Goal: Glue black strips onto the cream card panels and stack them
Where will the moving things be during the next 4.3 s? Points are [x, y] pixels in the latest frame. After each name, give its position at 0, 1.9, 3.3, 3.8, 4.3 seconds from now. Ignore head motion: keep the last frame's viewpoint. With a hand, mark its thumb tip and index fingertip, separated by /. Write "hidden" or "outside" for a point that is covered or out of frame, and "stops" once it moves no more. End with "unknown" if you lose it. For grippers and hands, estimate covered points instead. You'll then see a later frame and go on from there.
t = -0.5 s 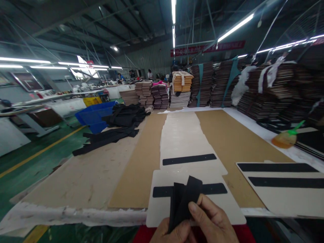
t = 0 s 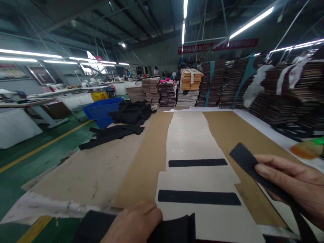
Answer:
bundle of black strips: [134, 228] [149, 206] hidden hidden [144, 199]
black strip: [273, 186] [196, 177] [192, 180] [189, 181] [192, 178]
left hand: [156, 231]/[164, 230] [159, 210]/[168, 186] unknown
right hand: [253, 167]/[247, 160] [213, 179]/[209, 172] [231, 179]/[233, 177] [226, 175]/[230, 180] [228, 180]/[222, 178]

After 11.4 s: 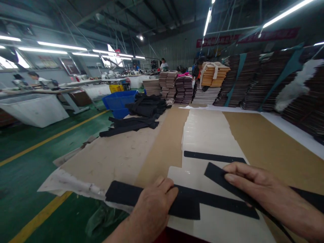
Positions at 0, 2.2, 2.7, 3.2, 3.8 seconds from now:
bundle of black strips: [152, 200] hidden hidden hidden [153, 187]
black strip: [246, 194] [202, 182] [199, 182] [196, 180] [198, 179]
right hand: [226, 175]/[226, 179] [243, 182]/[246, 184] [241, 182]/[244, 182] [251, 192]/[233, 182] [238, 195]/[211, 176]

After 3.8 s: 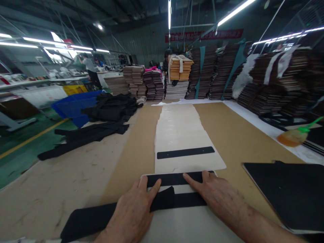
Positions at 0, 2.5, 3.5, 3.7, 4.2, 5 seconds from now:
bundle of black strips: [119, 213] [119, 192] [157, 242] [172, 239] outside [118, 219]
black strip: [176, 179] [278, 169] stops
cream card panel with black back: [187, 155] [186, 154] [186, 202] stops
left hand: [142, 209]/[159, 179] [150, 178]/[153, 168] outside outside outside [134, 223]/[148, 200]
right hand: [210, 187]/[186, 174] [234, 164]/[230, 154] unknown

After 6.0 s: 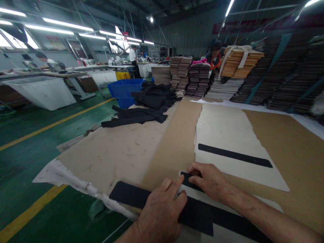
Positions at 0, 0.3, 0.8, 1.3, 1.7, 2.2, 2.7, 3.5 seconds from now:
bundle of black strips: [161, 206] [161, 206] [160, 203] [151, 199] [156, 197] hidden hidden [157, 196]
black strip: [218, 192] [218, 192] [220, 193] [226, 191] [221, 192] [217, 189] [216, 188] [223, 191]
left hand: [174, 217]/[185, 195] [173, 218]/[185, 197] [172, 216]/[185, 195] [167, 208]/[183, 193] [165, 205]/[180, 190] unknown
right hand: [192, 179]/[189, 179] [192, 179]/[189, 179] [195, 180]/[191, 177] [281, 210]/[283, 217] [283, 213]/[281, 211] [279, 204]/[283, 209] [279, 203]/[278, 209] [278, 224]/[239, 191]

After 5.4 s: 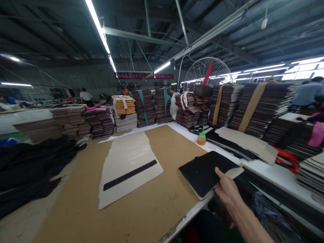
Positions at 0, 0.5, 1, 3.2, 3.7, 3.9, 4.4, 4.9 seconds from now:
cream card panel with black back: [131, 175] [131, 175] [131, 177] outside stops
black strip: hidden hidden hidden hidden [142, 235] [153, 203] [112, 219] [116, 222]
right hand: [212, 165]/[211, 164] [214, 175]/[216, 178] [157, 183]/[157, 181] unknown

